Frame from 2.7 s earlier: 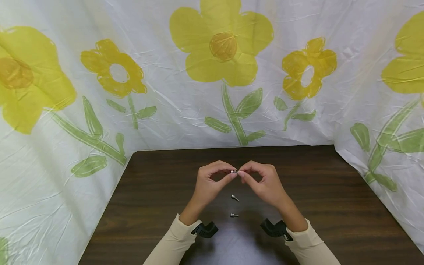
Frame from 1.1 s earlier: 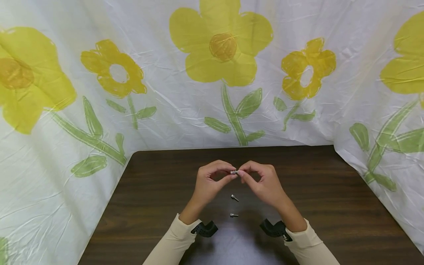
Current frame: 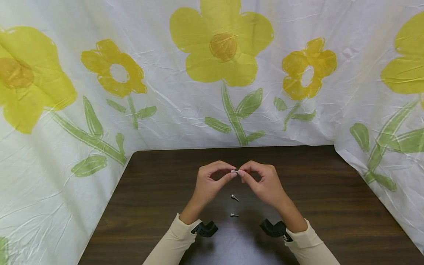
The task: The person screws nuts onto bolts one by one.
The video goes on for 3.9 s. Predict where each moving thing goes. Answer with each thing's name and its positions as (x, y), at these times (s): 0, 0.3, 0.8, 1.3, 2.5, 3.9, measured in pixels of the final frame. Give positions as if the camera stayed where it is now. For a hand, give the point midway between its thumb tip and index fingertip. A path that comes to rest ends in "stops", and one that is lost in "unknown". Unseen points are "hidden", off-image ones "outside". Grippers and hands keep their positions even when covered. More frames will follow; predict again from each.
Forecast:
silver metal bolt: (235, 171) (235, 171) (235, 171) (235, 170) (235, 176) (234, 190)
small silver nut: (234, 171) (235, 171) (235, 171) (234, 170) (234, 176) (234, 190)
left hand: (232, 173) (230, 167) (232, 172) (232, 172) (230, 177) (230, 190)
right hand: (236, 175) (237, 174) (237, 173) (237, 173) (235, 179) (234, 191)

